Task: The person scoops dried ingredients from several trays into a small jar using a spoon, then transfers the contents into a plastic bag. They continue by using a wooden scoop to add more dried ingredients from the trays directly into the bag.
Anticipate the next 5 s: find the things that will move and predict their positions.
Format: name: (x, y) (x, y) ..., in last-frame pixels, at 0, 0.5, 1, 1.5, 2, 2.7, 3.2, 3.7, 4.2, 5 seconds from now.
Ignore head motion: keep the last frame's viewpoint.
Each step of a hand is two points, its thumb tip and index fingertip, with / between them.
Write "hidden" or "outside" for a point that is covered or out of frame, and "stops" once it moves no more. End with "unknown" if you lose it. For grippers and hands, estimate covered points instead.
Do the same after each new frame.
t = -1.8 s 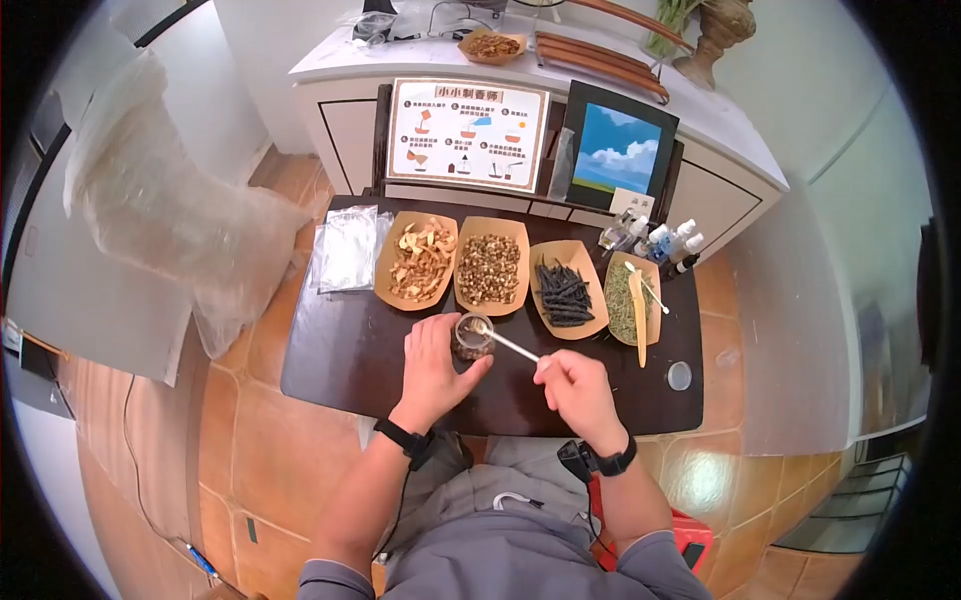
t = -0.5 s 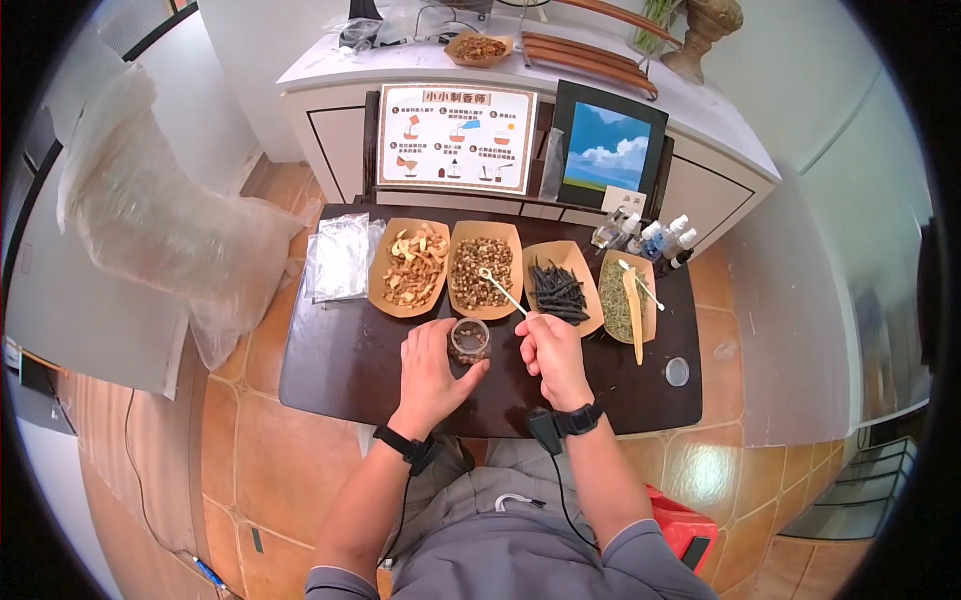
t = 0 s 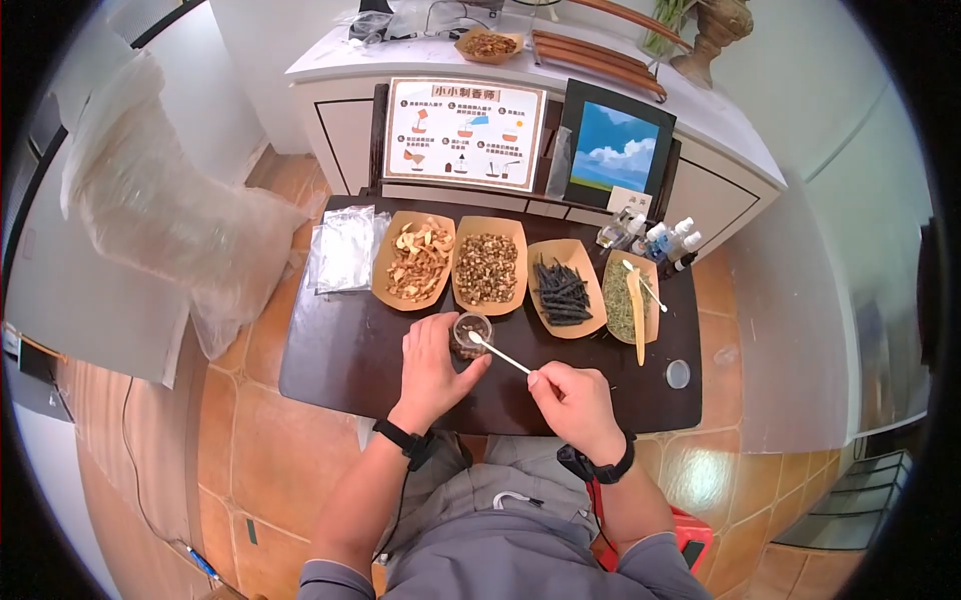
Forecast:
small white plastic spoon: (503, 355) (513, 304) (510, 294) (513, 316) (537, 313) (506, 290) (510, 293) (530, 320) (493, 305) (500, 286)
left hand: (481, 360)/(458, 318) (481, 360)/(449, 299) (481, 360)/(453, 316) (481, 358)/(454, 316) (483, 359)/(451, 303) (481, 360)/(451, 304) (480, 360)/(453, 314) (482, 359)/(450, 303) stops
right hand: (534, 372)/(542, 382) (533, 314)/(534, 331) (532, 310)/(518, 329) (546, 338)/(536, 362) (554, 319)/(563, 337) (524, 303)/(515, 324) (541, 314)/(530, 338) (552, 338)/(549, 356) (518, 315)/(512, 334) (523, 300)/(516, 316)

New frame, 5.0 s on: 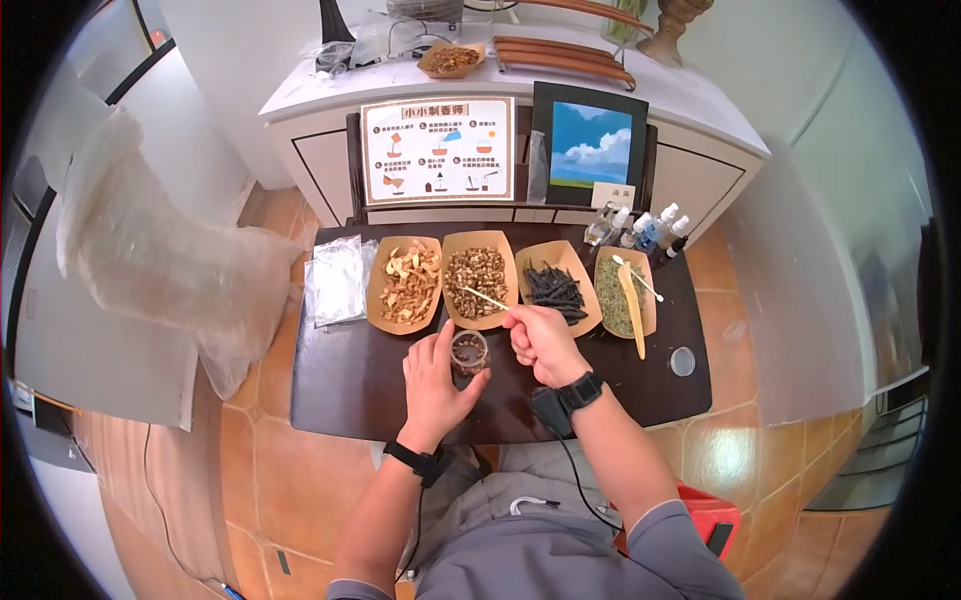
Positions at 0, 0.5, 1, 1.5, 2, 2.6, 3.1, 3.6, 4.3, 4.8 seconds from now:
small white plastic spoon: (490, 298) (497, 322) (489, 305) (503, 317) (518, 327) (487, 310) (499, 324) (498, 310) (508, 337) (505, 330)
right hand: (513, 310)/(508, 327) (520, 328)/(517, 348) (514, 319)/(505, 338) (532, 333)/(526, 357) (537, 334)/(545, 352) (509, 324)/(501, 343) (530, 341)/(526, 366) (518, 329)/(531, 340) (535, 357)/(543, 362) (530, 344)/(544, 353)

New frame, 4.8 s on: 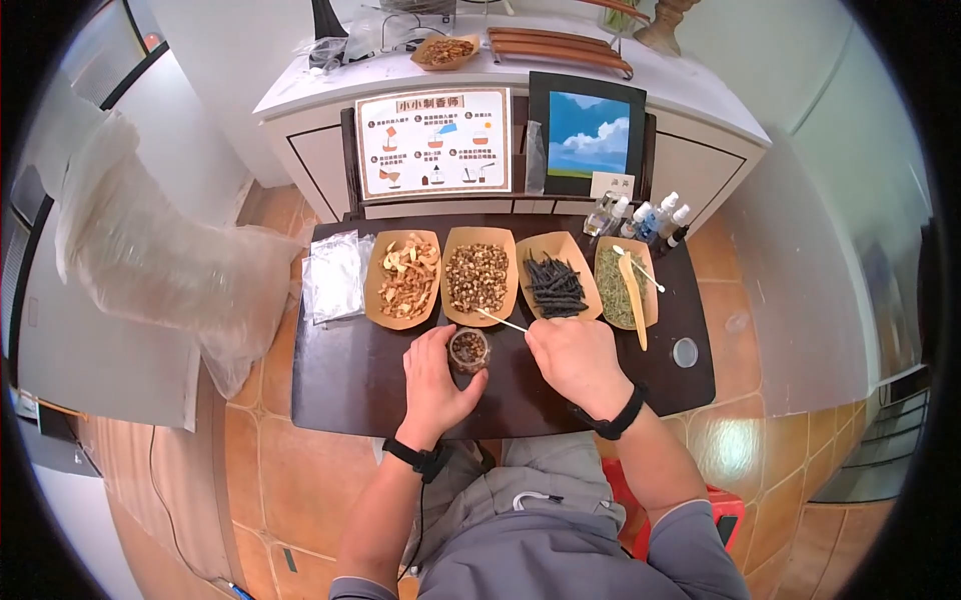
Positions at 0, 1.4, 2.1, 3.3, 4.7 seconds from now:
small white plastic spoon: (505, 322) (481, 273) (506, 267) (476, 268) (491, 305)
right hand: (530, 337)/(544, 346) (506, 297)/(508, 296) (525, 276)/(533, 280) (502, 284)/(504, 284) (503, 315)/(501, 326)

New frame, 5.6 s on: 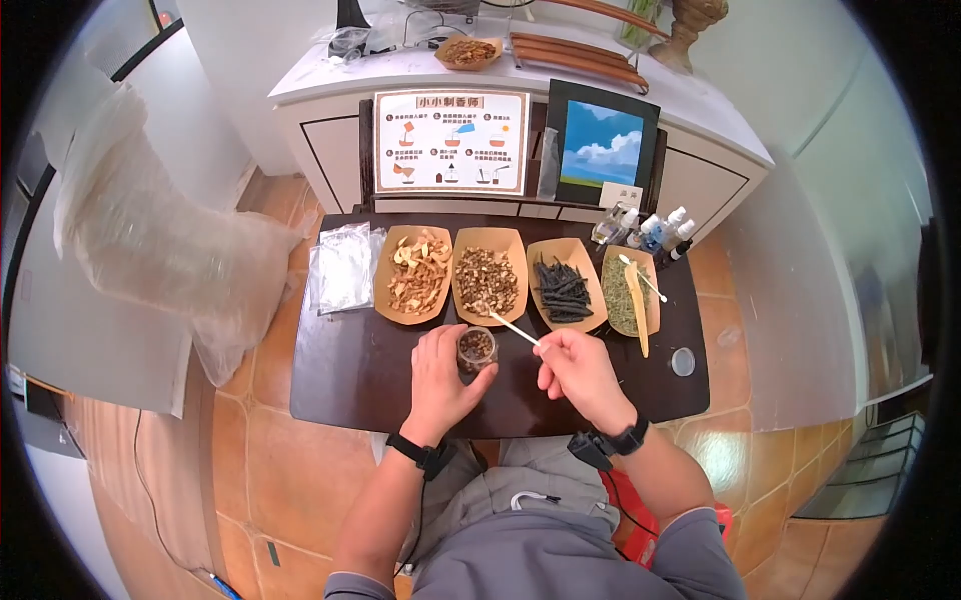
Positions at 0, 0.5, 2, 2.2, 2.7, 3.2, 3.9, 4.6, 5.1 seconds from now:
small white plastic spoon: (514, 328) (530, 316) (542, 304) (519, 303) (510, 299) (517, 330) (541, 342) stops
right hand: (542, 346)/(536, 354) (552, 328)/(556, 334) (560, 322)/(562, 328) (534, 311)/(536, 319) (528, 313)/(523, 321) (547, 349)/(541, 355) (569, 365)/(561, 370) stops

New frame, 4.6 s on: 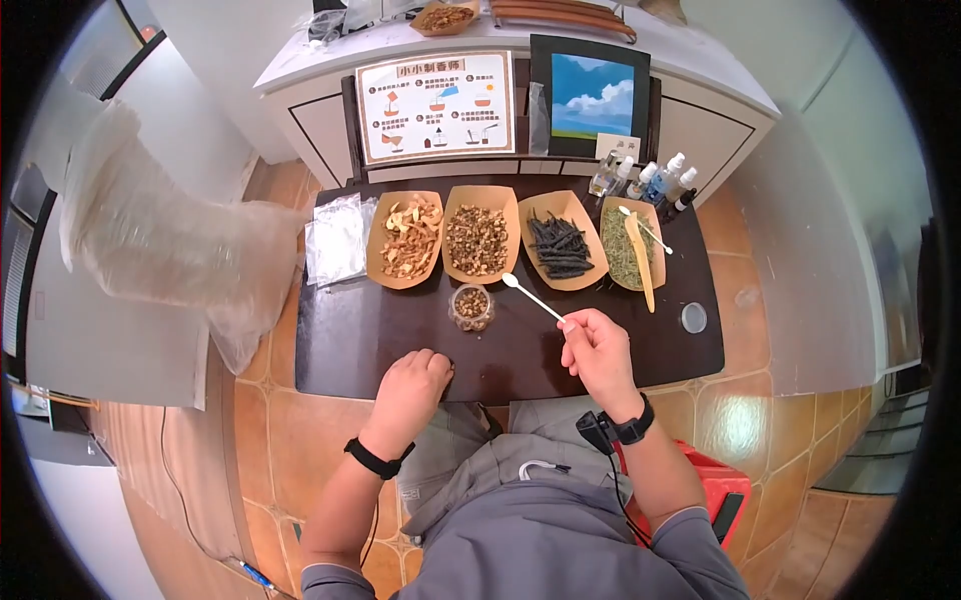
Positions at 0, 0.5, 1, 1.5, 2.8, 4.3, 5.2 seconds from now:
small white plastic spoon: (536, 300) (540, 297) (532, 297) (534, 299) (538, 303) (494, 249) (491, 246)
left hand: (449, 375)/(442, 372) (465, 302)/(461, 295) (455, 372)/(445, 367) (461, 341)/(453, 340) (478, 339)/(467, 339) (490, 337)/(448, 275) (485, 338)/(454, 286)
right hand: (566, 322)/(558, 329) (568, 321)/(562, 326) (562, 319)/(555, 325) (564, 324)/(558, 329) (566, 328)/(562, 333) (511, 256)/(521, 263) (508, 255)/(520, 262)

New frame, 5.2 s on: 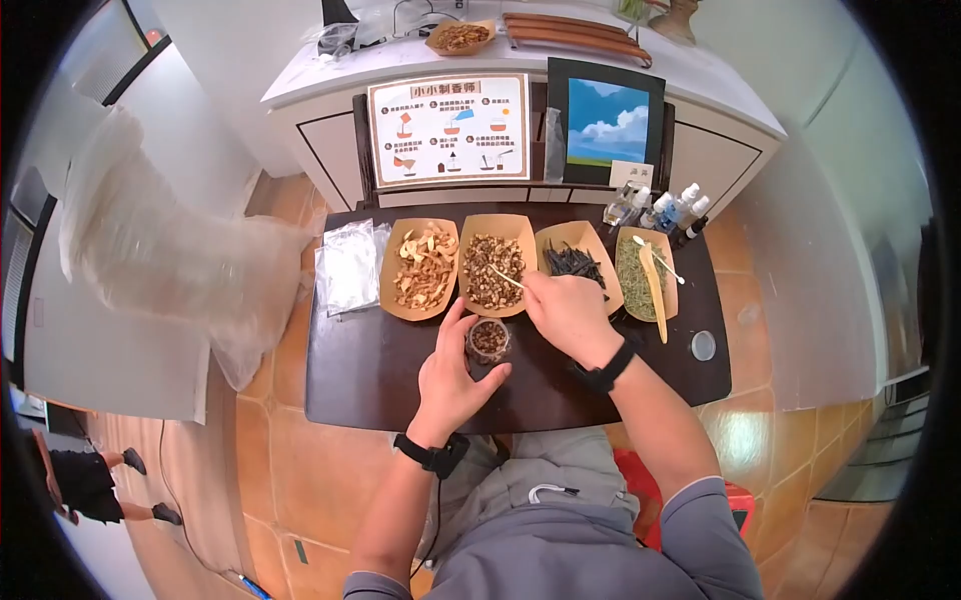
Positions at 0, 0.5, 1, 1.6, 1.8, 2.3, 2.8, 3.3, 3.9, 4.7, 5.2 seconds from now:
small white plastic spoon: (509, 279) (536, 279) (519, 297) (521, 292) (528, 301) (523, 326) (537, 303) (516, 299) (529, 306) (533, 289) (510, 274)
right hand: (526, 289)/(538, 295) (557, 287)/(563, 294) (534, 305)/(530, 320) (543, 309)/(535, 316) (553, 317)/(547, 326) (553, 346)/(558, 348) (559, 306)/(564, 314) (536, 311)/(528, 319) (557, 322)/(552, 333) (551, 299)/(563, 302) (526, 284)/(535, 287)

